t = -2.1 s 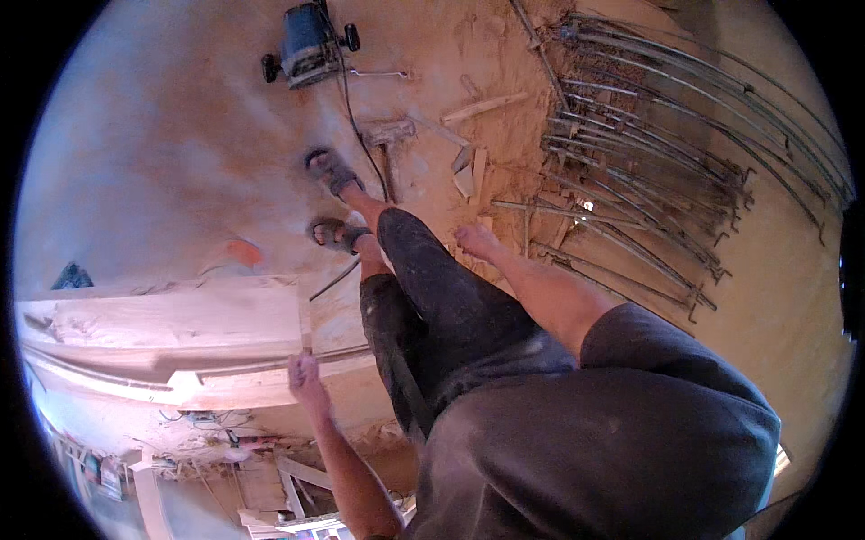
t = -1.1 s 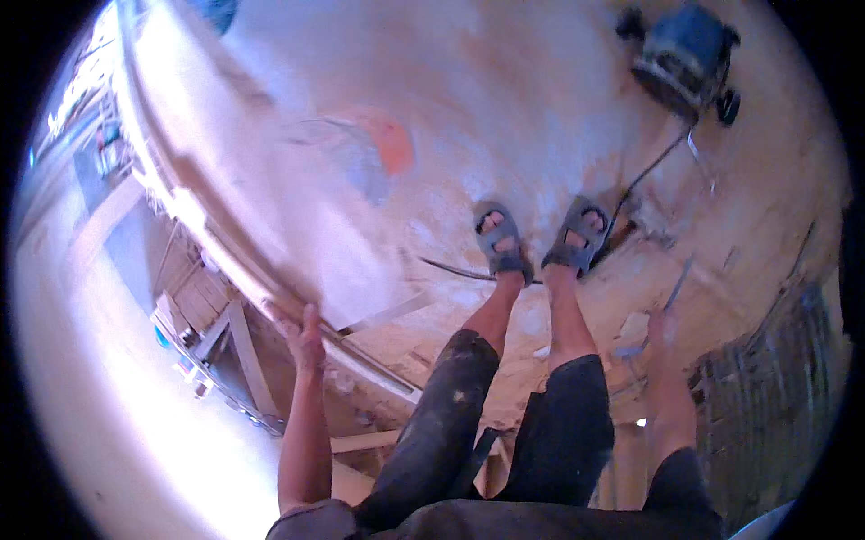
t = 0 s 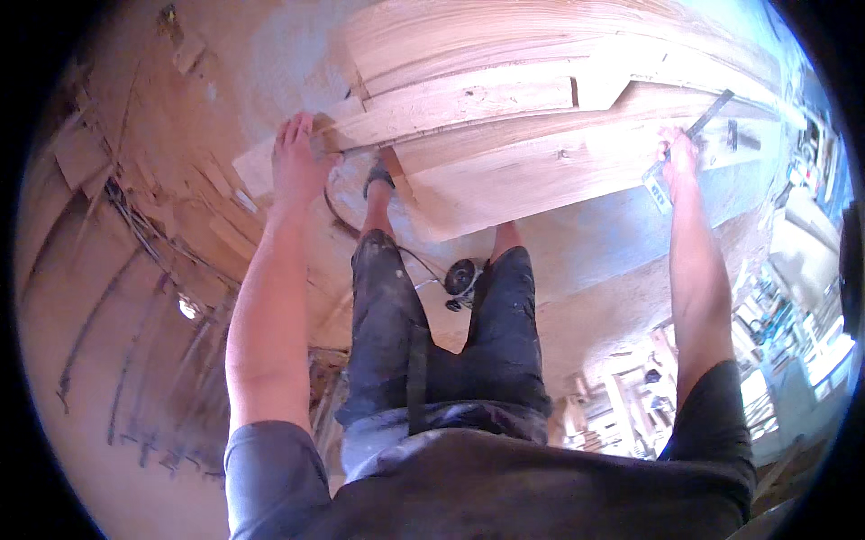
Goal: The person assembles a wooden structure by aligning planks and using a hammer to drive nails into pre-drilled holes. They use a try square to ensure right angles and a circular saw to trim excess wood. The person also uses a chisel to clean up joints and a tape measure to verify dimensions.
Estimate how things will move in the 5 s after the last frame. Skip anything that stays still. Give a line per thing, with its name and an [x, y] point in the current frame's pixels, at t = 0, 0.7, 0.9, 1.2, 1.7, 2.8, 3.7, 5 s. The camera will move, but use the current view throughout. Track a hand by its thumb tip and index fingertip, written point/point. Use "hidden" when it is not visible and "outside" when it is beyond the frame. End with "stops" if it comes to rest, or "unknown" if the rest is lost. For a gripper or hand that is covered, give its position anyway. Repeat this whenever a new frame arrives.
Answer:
metal try square: [695, 128] [722, 86] [723, 83] [729, 84] [722, 74] [671, 48] hidden [429, 216]
long curved wooden template strip: [649, 61] [651, 62] [650, 60] [652, 58] [645, 54] [610, 42] [633, 22] [500, 84]
left hand: [335, 161]/[309, 118] [342, 130]/[336, 128] [345, 132]/[341, 130] [349, 130]/[346, 128] [346, 135]/[347, 133] [343, 165]/[323, 153] [342, 156]/[330, 140] [423, 166]/[419, 164]
right hand: [672, 126]/[665, 124] [703, 73]/[697, 76] [702, 70]/[696, 75] [709, 70]/[703, 74] [700, 65]/[693, 68] [662, 60]/[659, 75] [573, 321]/[572, 322] [467, 270]/[480, 255]

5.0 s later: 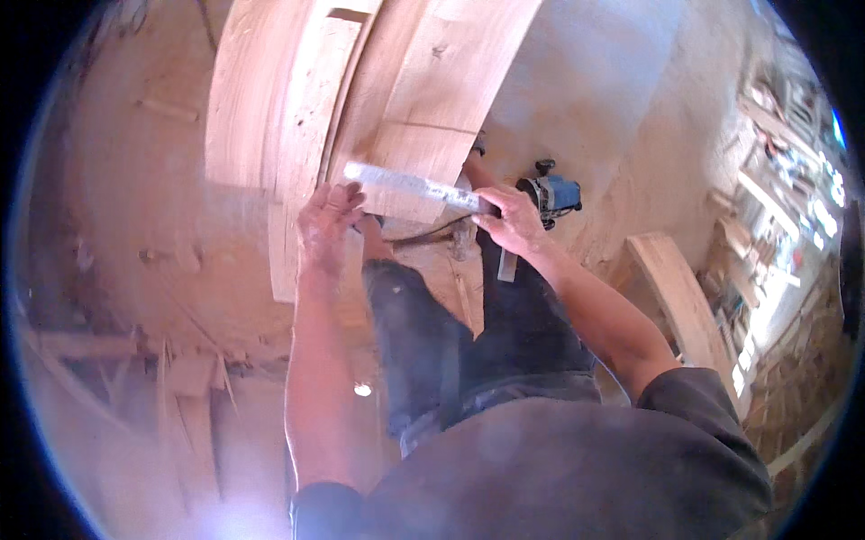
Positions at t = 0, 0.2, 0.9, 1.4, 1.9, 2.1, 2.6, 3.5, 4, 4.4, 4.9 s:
metal try square: [430, 190] [417, 205] [440, 143] [441, 134] stops
long curved wooden template strip: [331, 54] [331, 54] [319, 54] [314, 55] [312, 88] [306, 84] [315, 54] stops
left hand: [337, 190]/[341, 185] [355, 172]/[359, 169] [296, 169]/[263, 183] [290, 169]/[261, 181] [294, 169]/[282, 178] [290, 168]/[280, 179] [286, 172]/[282, 181] [287, 171]/[275, 173] stops
right hand: [478, 217]/[478, 194] [462, 230]/[472, 192] [497, 176]/[491, 183] [498, 163]/[490, 168] stops

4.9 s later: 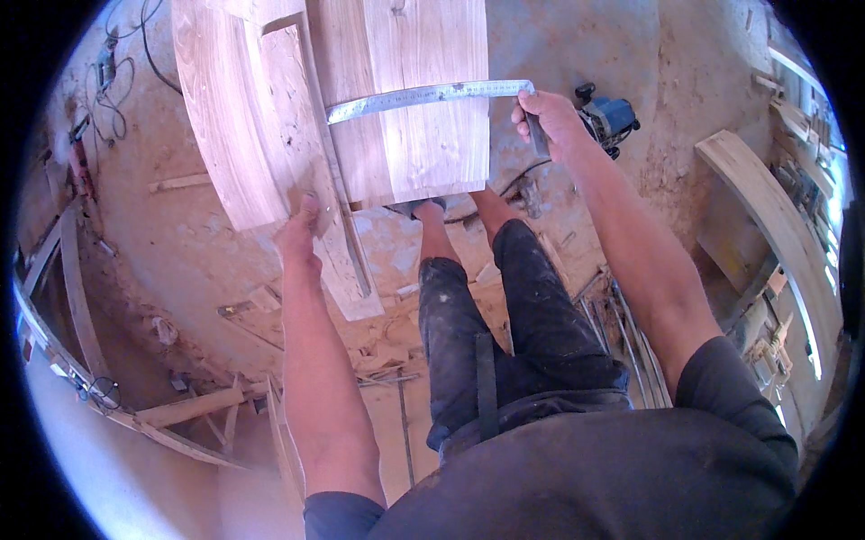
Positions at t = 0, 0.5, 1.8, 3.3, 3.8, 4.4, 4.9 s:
metal try square: [446, 92] [499, 108] hidden hidden hidden hidden hidden
long curved wooden template strip: [286, 74] [297, 60] hidden hidden hidden hidden hidden
left hand: [310, 196]/[309, 200] [317, 194]/[301, 206] [392, 82]/[333, 101] unknown
right hand: [520, 93]/[516, 104] [579, 128]/[574, 137] unknown

